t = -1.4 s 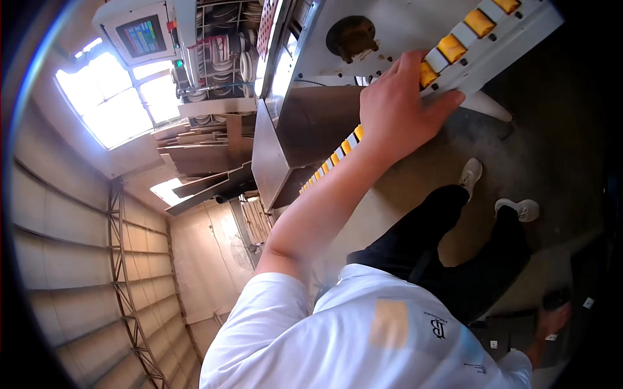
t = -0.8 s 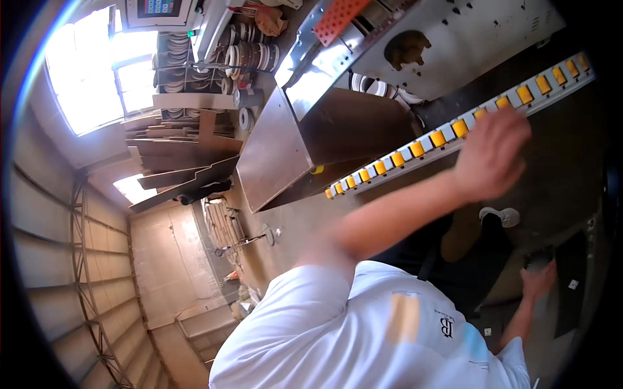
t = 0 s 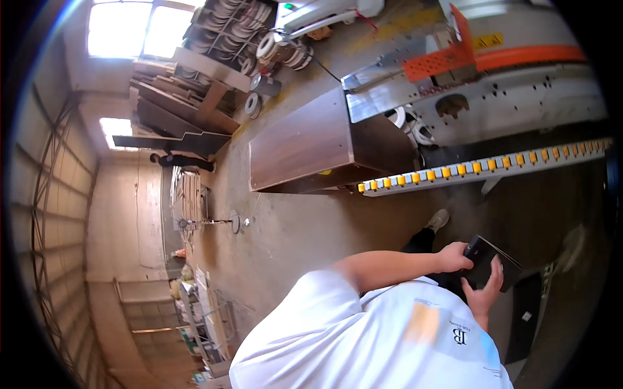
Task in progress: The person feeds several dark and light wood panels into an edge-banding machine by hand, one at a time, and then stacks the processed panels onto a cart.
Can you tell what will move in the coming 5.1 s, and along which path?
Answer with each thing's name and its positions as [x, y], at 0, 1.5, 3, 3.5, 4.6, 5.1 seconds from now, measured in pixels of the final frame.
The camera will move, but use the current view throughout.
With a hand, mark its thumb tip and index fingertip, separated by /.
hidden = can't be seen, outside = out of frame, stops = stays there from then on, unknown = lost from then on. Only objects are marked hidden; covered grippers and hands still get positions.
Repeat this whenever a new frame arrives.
narrow black drilled panel: [490, 263] [409, 165] [401, 133] [407, 93] [460, 87] hidden
narrow black drilled panel: hidden [490, 212] [480, 269] [479, 265] [490, 270] [412, 152]
left hand: [470, 266]/[470, 259] [384, 194]/[388, 165] [385, 160]/[384, 140] [403, 118]/[404, 101] [427, 245]/[455, 211] [394, 175]/[402, 147]
right hand: [469, 279]/[492, 262] [454, 196]/[459, 189] [485, 277]/[495, 273] [487, 279]/[494, 273] [483, 259]/[494, 246] [449, 242]/[451, 232]

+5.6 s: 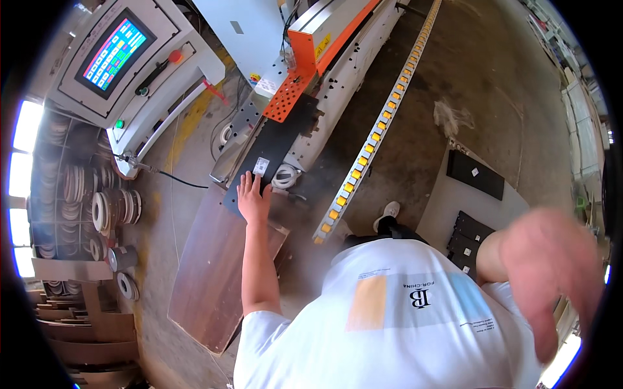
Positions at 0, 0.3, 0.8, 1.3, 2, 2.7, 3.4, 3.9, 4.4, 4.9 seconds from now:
narrow black drilled panel: [270, 154] [261, 148] [269, 140] [269, 140] [268, 140] [272, 136] [327, 108] hidden hidden hidden
wide black panel: [475, 174] [475, 174] [475, 174] [475, 174] [475, 174] [475, 174] [475, 174] [475, 174] [471, 177] [459, 173]
wide black panel: hidden hidden hidden hidden hidden hidden hidden hidden [485, 168] [467, 149]
right hand: [537, 334]/[558, 315] [507, 345]/[493, 367] [422, 238]/[424, 236] [422, 265]/[422, 263] [427, 262]/[426, 260] [428, 268]/[427, 267] [419, 273]/[417, 272] [432, 262]/[428, 262] [426, 269]/[422, 271] [437, 256]/[432, 257]

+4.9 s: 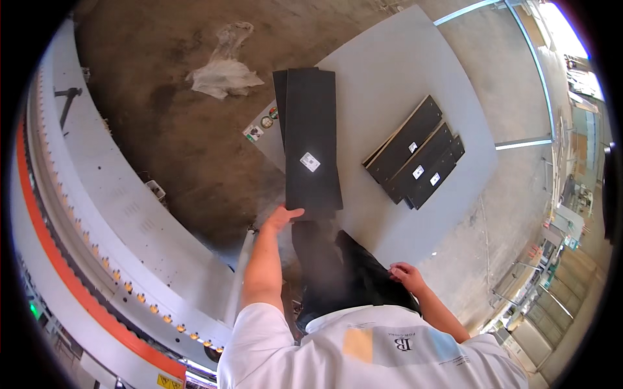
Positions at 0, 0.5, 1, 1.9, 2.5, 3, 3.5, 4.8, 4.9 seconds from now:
wide black panel: [311, 144] [360, 240] [340, 353] outside outside outside outside outside outside
wide black panel: [279, 97] [298, 183] [273, 244] [231, 360] [279, 270] [296, 267] [317, 260] [280, 349] [282, 358]
left hand: [303, 210]/[301, 203] [347, 271]/[342, 259] [316, 342]/[304, 330] outside/[294, 384] outside/[311, 383] [299, 386]/[294, 387] [265, 369]/[253, 372] [316, 388]/[305, 378] [322, 388]/[313, 379]
right hand: [394, 269]/[391, 266] [378, 238]/[368, 238] [335, 269]/[316, 266] [300, 381]/[280, 351] [308, 354]/[292, 334] [320, 354]/[307, 335] [335, 346]/[320, 330] [292, 375]/[285, 363] [290, 379]/[285, 369]

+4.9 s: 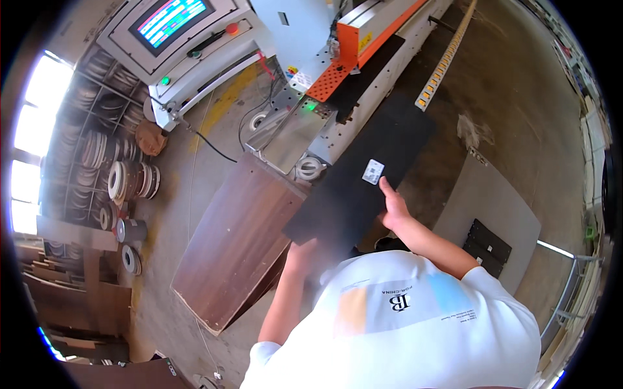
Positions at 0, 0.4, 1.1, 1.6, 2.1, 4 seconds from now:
wide black panel: [360, 180] [303, 197] [299, 147] [306, 130] [306, 126] [324, 87]
left hand: [317, 241]/[318, 227] [275, 258]/[275, 241] [291, 190]/[284, 177] [311, 160]/[305, 145] [312, 155]/[307, 140] [328, 122]/[325, 110]
right hand: [383, 179]/[374, 178] [325, 192]/[323, 193] [409, 235]/[409, 239] [421, 266]/[421, 268] [413, 255]/[415, 256] [423, 279]/[422, 280]

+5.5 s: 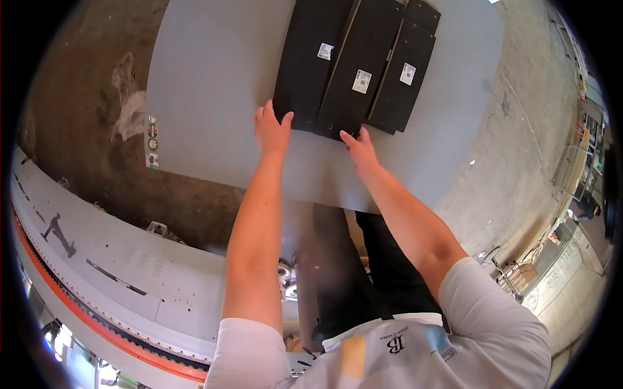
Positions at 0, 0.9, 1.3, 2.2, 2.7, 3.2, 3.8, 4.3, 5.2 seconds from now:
narrow black drilled panel: [310, 58] [262, 166] [259, 193] outside outside [358, 382] hidden hidden hidden
narrow black drilled panel: [360, 68] [286, 154] [280, 201] outside outside [343, 382] [319, 378] [295, 375] [259, 358]
left hand: [293, 113]/[271, 101] [307, 192]/[290, 188] [280, 196]/[286, 197] [341, 363]/[342, 350] [354, 357]/[356, 352] [351, 357]/[348, 352] [352, 356]/[349, 352] [354, 358]/[353, 354] [358, 357]/[356, 354]
right hand: [343, 131]/[355, 126] [333, 161]/[349, 144] [328, 175]/[336, 163] [336, 351]/[324, 340] [331, 375]/[316, 370] [332, 364]/[322, 357] [310, 361]/[311, 353] [289, 353]/[291, 344] [242, 353]/[242, 343]

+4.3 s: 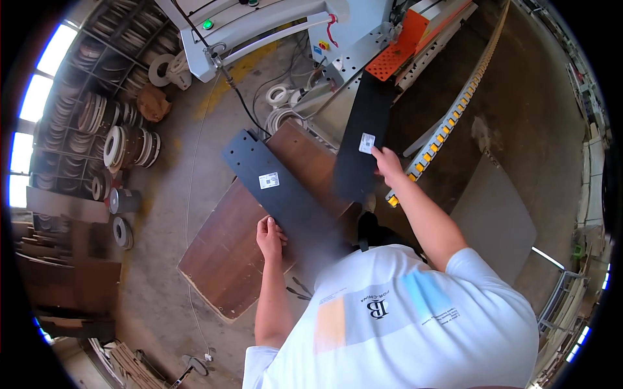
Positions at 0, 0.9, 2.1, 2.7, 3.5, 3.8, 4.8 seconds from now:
narrow black drilled panel: [364, 136] [365, 98] hidden hidden hidden hidden hidden
narrow black drilled panel: [280, 194] [275, 197] [366, 158] [364, 92] [361, 97] [368, 90] [366, 91]
right hand: [374, 147]/[373, 153] [383, 89]/[387, 99] [381, 162]/[379, 165] [352, 124]/[368, 105] [349, 133]/[361, 116] [359, 122]/[371, 107] [359, 122]/[371, 106]

